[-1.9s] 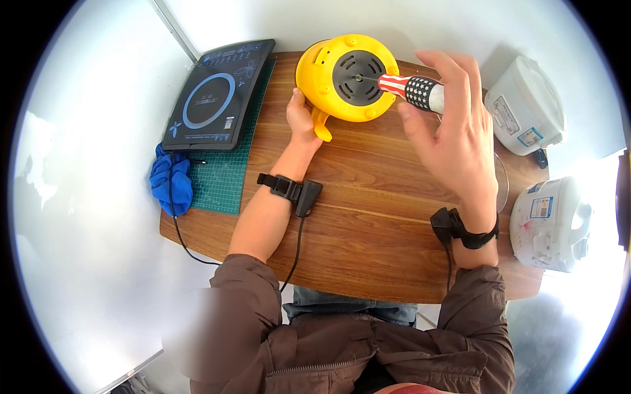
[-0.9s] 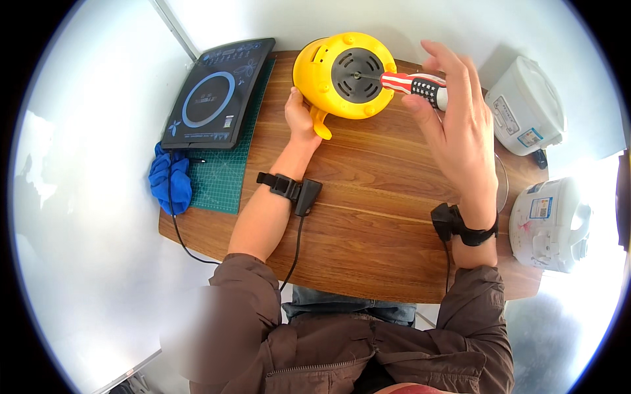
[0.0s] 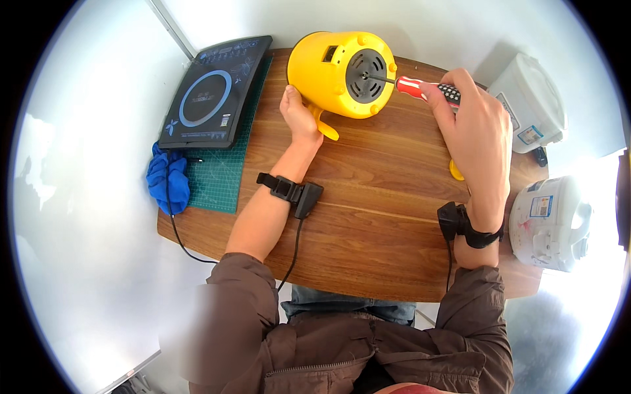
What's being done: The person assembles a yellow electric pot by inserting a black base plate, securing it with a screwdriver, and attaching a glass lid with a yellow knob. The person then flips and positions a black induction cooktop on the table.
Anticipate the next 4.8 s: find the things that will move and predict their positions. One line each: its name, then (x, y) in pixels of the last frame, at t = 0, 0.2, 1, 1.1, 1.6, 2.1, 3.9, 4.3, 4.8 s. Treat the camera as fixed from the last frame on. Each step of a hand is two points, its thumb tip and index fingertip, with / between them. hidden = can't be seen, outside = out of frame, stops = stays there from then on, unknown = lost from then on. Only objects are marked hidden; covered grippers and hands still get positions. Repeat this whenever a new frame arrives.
stars-and-stripes screwdriver: (415, 89) (413, 87) (418, 81) (418, 80) (416, 77) (419, 77) (409, 77) (417, 77) (414, 78)
right hand: (425, 89)/(448, 91) (430, 89)/(452, 92) (440, 79)/(448, 63) (440, 77)/(450, 60) (427, 76)/(446, 55) (428, 80)/(452, 60) (426, 79)/(439, 56) (439, 74)/(444, 43) (438, 76)/(443, 58)

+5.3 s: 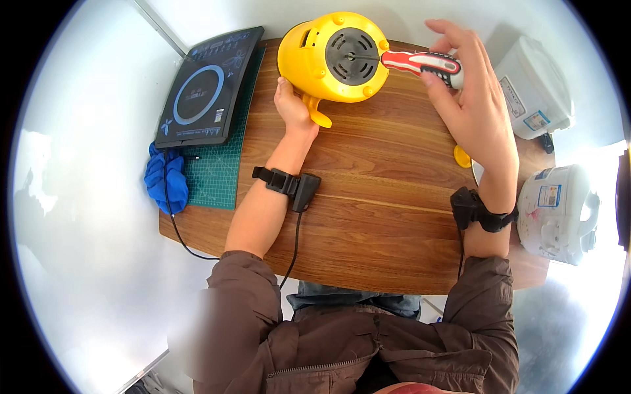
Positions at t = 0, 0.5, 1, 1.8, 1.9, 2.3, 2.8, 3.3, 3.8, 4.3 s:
right hand: (428, 62)/(437, 22) (426, 58)/(433, 21) (426, 60)/(433, 22) (434, 53)/(444, 23) (430, 54)/(439, 23) (434, 47)/(449, 27) (438, 64)/(451, 47) (415, 63)/(428, 51) (435, 82)/(442, 54) (430, 60)/(436, 39)

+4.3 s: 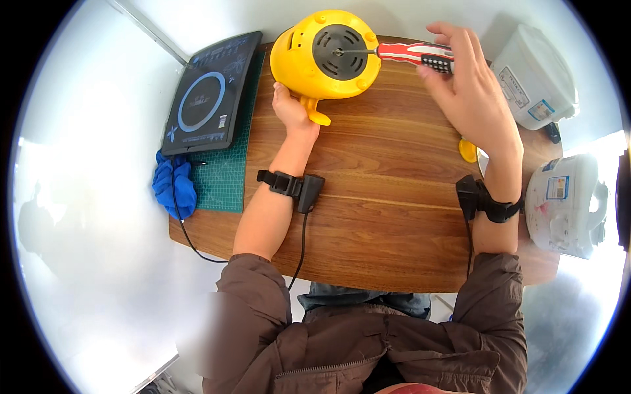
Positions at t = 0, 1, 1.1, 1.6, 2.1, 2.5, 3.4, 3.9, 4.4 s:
stars-and-stripes screwdriver: (403, 52) (407, 60) (404, 59) (404, 59) (416, 60) (412, 62) (406, 62) (407, 60) (408, 70)
right hand: (426, 53)/(431, 31) (423, 63)/(432, 44) (418, 67)/(425, 44) (409, 63)/(420, 26) (423, 62)/(435, 39) (424, 58)/(443, 51) (423, 60)/(431, 43) (424, 61)/(435, 39) (414, 64)/(424, 64)

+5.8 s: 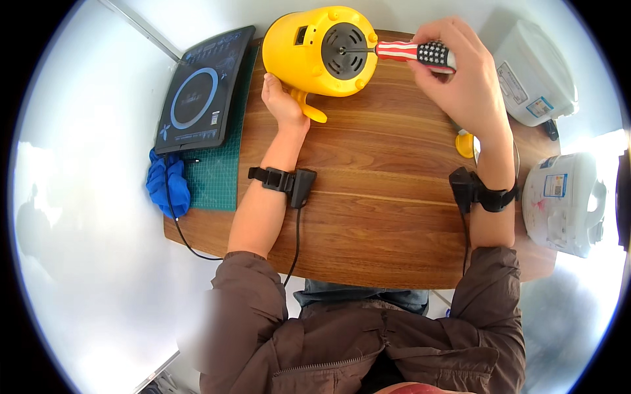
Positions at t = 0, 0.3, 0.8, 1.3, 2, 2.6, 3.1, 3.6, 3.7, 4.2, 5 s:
yellow electric pot: (319, 51) (323, 52) (325, 51) (325, 54) (340, 56) (346, 62) (351, 62) (354, 61) (355, 62) (361, 59) (360, 65)
stars-and-stripes screwdriver: (403, 51) (399, 53) (410, 49) (437, 34) (416, 63) (405, 89) (407, 87) (420, 83) stops
left hand: (266, 74)/(283, 62) (270, 73)/(288, 62) (270, 73)/(288, 63) (270, 73)/(289, 66) (310, 60)/(304, 73) (351, 77)/(340, 82) (356, 87)/(351, 88) (362, 87)/(357, 88) (361, 83)/(357, 85) (287, 53)/(299, 53) (359, 87)/(373, 116)
right hand: (411, 58)/(418, 42) (409, 48)/(421, 40) (430, 32)/(436, 35) (471, 21)/(467, 20) (425, 56)/(429, 52) (409, 102)/(410, 78) (413, 100)/(412, 82) (404, 85)/(409, 50) (396, 78)/(400, 38) (395, 66)/(392, 63) (416, 75)/(392, 68)

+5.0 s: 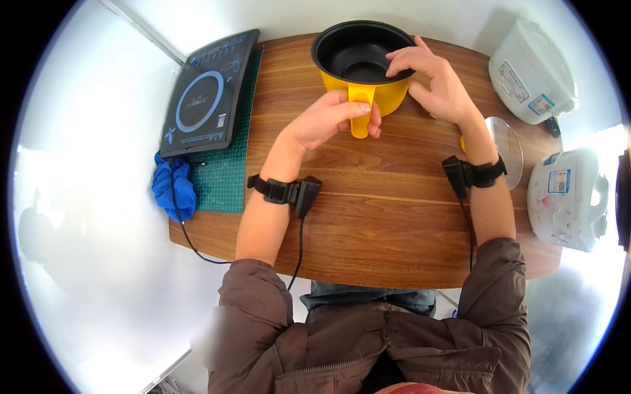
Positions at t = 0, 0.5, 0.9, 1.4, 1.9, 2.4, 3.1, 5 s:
yellow electric pot: (364, 67) (349, 41) (359, 42) (350, 36) (348, 43) (351, 47) (363, 47) (289, 50)
left hand: (363, 89)/(378, 118) (339, 78)/(344, 120) (356, 99)/(353, 117) (333, 87)/(340, 119) (283, 60)/(290, 97) (284, 60)/(278, 83) (294, 64)/(285, 89) (327, 76)/(357, 80)
right hand: (419, 77)/(396, 69) (422, 68)/(422, 49) (411, 87)/(412, 65) (418, 93)/(416, 72) (407, 82)/(412, 56) (419, 42)/(416, 24) (421, 38)/(422, 20) (374, 101)/(354, 40)

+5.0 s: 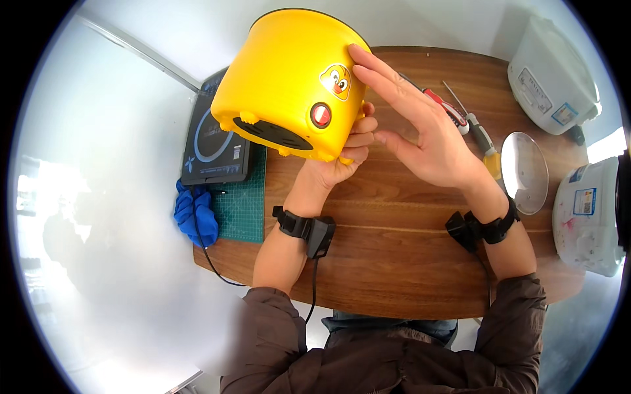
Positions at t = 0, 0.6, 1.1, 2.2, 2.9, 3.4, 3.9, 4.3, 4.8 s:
yellow electric pot: (291, 84) (295, 91) (290, 95) (380, 101) (382, 103) (382, 102) (384, 103) (377, 98) (334, 79)
round glass lid: (525, 172) (525, 172) (525, 172) (525, 172) (525, 172) (524, 183) (547, 168) (539, 103) (439, 102)
left hand: (336, 105)/(368, 107) (338, 101)/(369, 101) (332, 98)/(362, 93) (299, 93)/(314, 83) (310, 103)/(328, 101) (300, 101)/(330, 97) (302, 100)/(333, 96) (307, 95)/(323, 96) (286, 95)/(278, 97)
right hand: (385, 133)/(354, 70) (360, 141)/(318, 125) (362, 146)/(307, 139) (421, 137)/(409, 85) (446, 121)/(438, 75) (493, 178)/(513, 142) (530, 147)/(528, 136) (554, 102)/(544, 67) (484, 96)/(474, 70)

